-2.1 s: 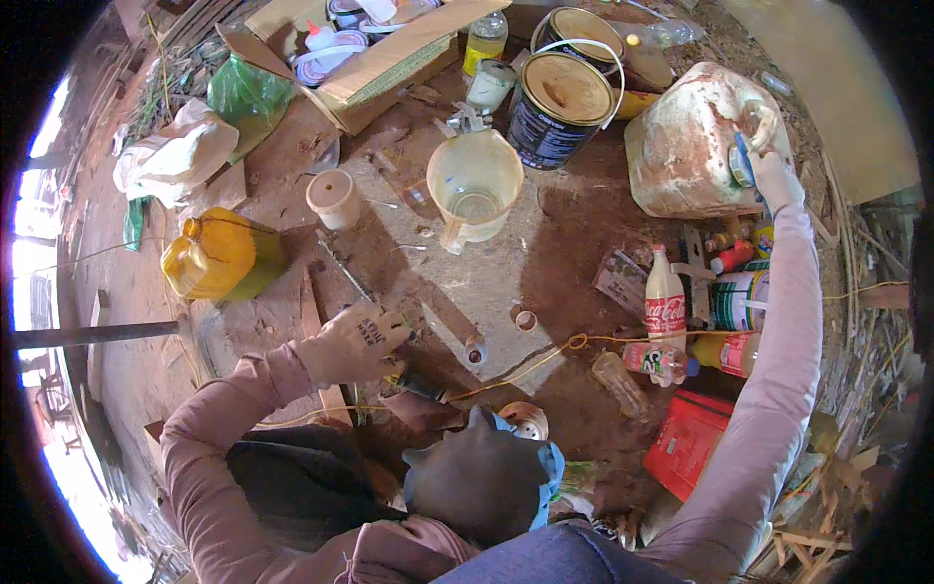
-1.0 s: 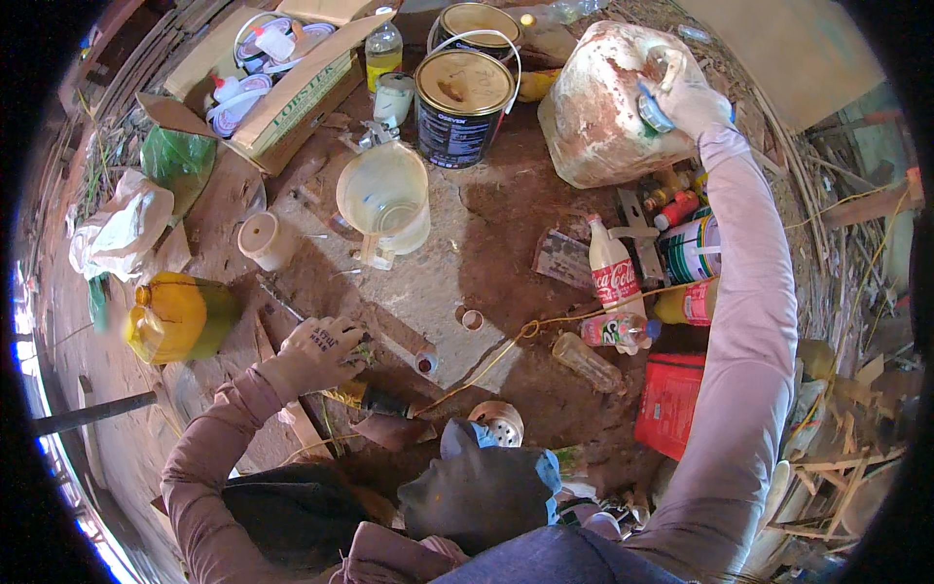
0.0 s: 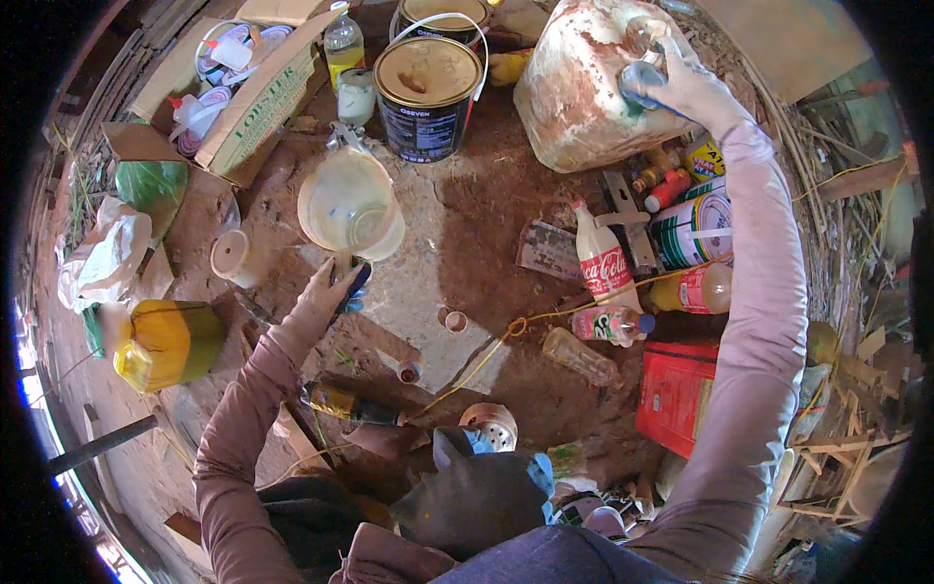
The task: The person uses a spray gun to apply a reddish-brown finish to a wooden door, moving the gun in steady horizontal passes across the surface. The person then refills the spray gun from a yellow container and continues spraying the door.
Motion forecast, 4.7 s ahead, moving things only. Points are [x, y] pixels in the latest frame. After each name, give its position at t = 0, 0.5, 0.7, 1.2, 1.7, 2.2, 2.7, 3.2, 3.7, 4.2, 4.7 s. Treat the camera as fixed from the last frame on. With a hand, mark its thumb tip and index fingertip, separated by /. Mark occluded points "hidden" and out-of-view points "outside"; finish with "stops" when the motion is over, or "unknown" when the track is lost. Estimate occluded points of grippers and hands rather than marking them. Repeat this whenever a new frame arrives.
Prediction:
translucent plastic measuring jug: [352, 206] [388, 188] [487, 197] [554, 245] [517, 296] [476, 321] [450, 346] [446, 353] [447, 354] [450, 356] [459, 349]
stained white jerrycan: [598, 85] [598, 85] [605, 89] [590, 113] [566, 139] [548, 162] [529, 188] [522, 196] [520, 196] [519, 198] [528, 194]
green jerrycan cap: [641, 83] [673, 22] [660, 38] [624, 83] [584, 134] [524, 196] [487, 254] [474, 267] [472, 268] [471, 269] [484, 255]
left hand: [348, 294]/[353, 261] [371, 265]/[371, 251] [445, 273]/[438, 246] [506, 290]/[504, 269] [475, 306]/[472, 306] [439, 322]/[446, 317] [421, 337]/[431, 324] [426, 329]/[432, 324] [431, 332]/[432, 325] stops
right hand: [633, 80]/[654, 39] [674, 1]/[674, 6] outside/[685, 5] [693, 49]/[669, 67] [597, 133]/[589, 114] [501, 214]/[533, 168] [458, 283]/[495, 215] [448, 298]/[483, 235] [445, 300]/[479, 234] [443, 304]/[480, 235] [456, 288]/[490, 223]

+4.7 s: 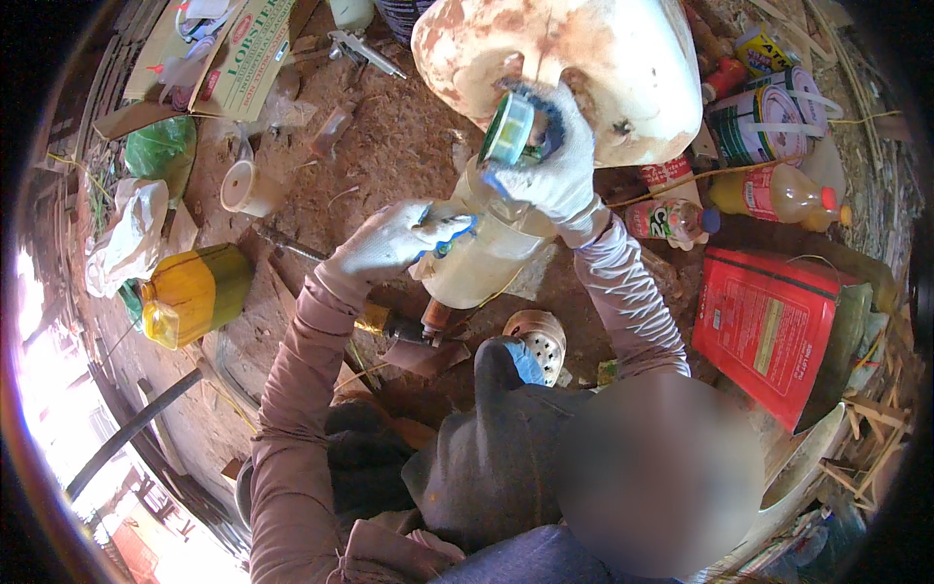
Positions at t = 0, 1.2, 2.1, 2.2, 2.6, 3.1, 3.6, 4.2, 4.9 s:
translucent plastic measuring jug: [485, 245] [424, 130] [283, 268] [282, 269] [281, 270] [295, 271] [290, 273] [290, 266] [307, 261]
stained white jerrycan: [559, 67] outside outside stops
green jerrycan cap: [508, 130] outside outside outside outside outside outside outside outside
left hand: [459, 233]/[467, 220] [358, 197]/[357, 172] [256, 348]/[252, 324] [255, 346]/[253, 320] [257, 355]/[254, 328] [268, 352]/[264, 327] [270, 356]/[261, 331] [269, 351]/[268, 324] [278, 343]/[273, 319]
right hand: [476, 172]/[511, 93] outside outside outside outside outside outside outside outside

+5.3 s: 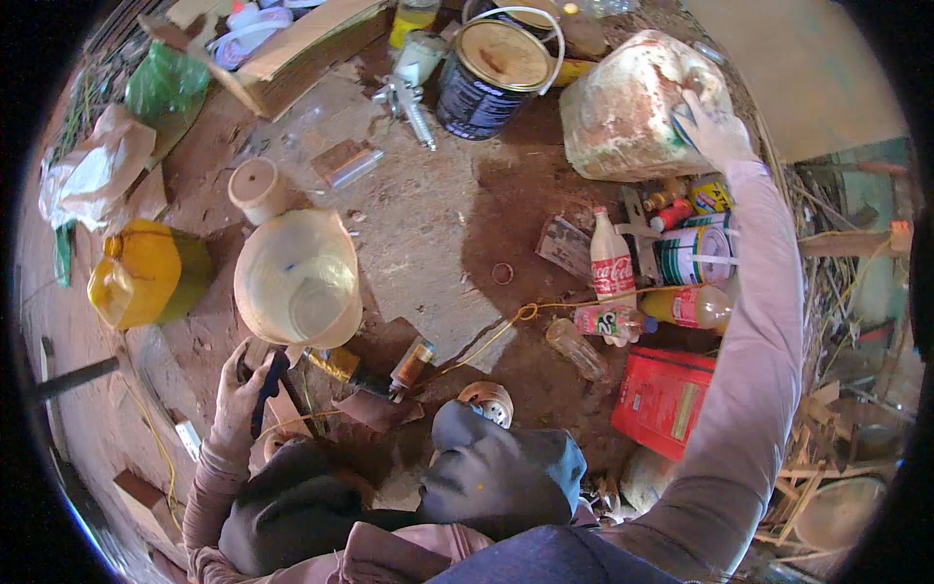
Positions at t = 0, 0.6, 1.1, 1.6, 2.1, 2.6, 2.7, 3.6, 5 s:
translucent plastic measuring jug: [298, 282] [304, 292] [311, 276] [255, 281] [170, 221] [113, 287] [143, 249] [132, 183] [121, 189]
left hand: [261, 361]/[253, 335] [268, 372]/[253, 347] [288, 365]/[274, 343] [326, 345]/[301, 327] [219, 298]/[198, 270] [145, 397]/[105, 395] [194, 429]/[142, 418] [335, 445]/[333, 438] [329, 445]/[327, 441]
right hand: [678, 117]/[692, 88] [683, 126]/[694, 99] [691, 123]/[704, 111] [297, 302]/[299, 291] [209, 220]/[221, 176] [120, 263]/[130, 201] [91, 224]/[118, 195] [93, 131]/[106, 127] [69, 149]/[87, 130]

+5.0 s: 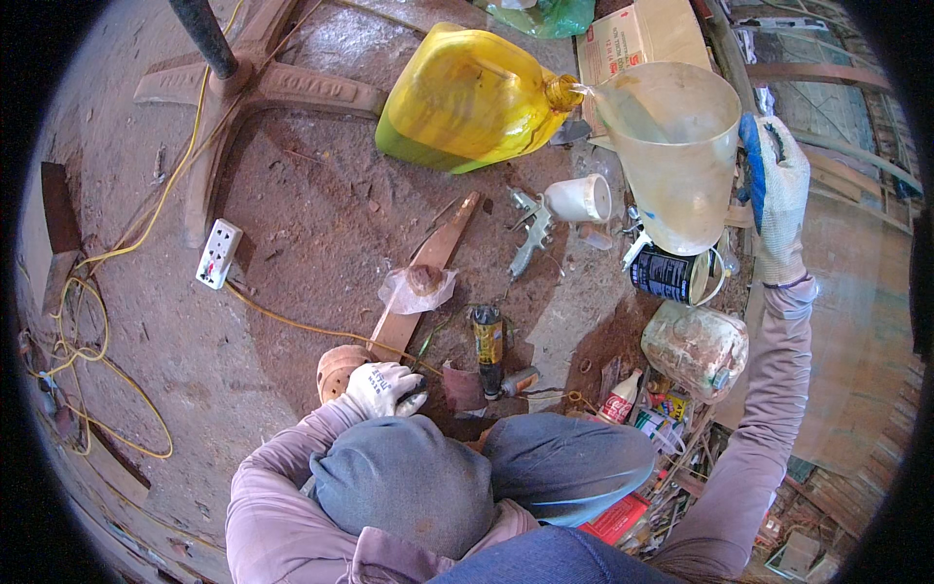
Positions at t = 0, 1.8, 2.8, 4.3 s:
translucent plastic measuring jug: [673, 152] [689, 155] [692, 151] [693, 142]
right hand: [746, 120]/[740, 129] [765, 115]/[754, 118] [765, 109]/[756, 111] [759, 87]/[755, 97]

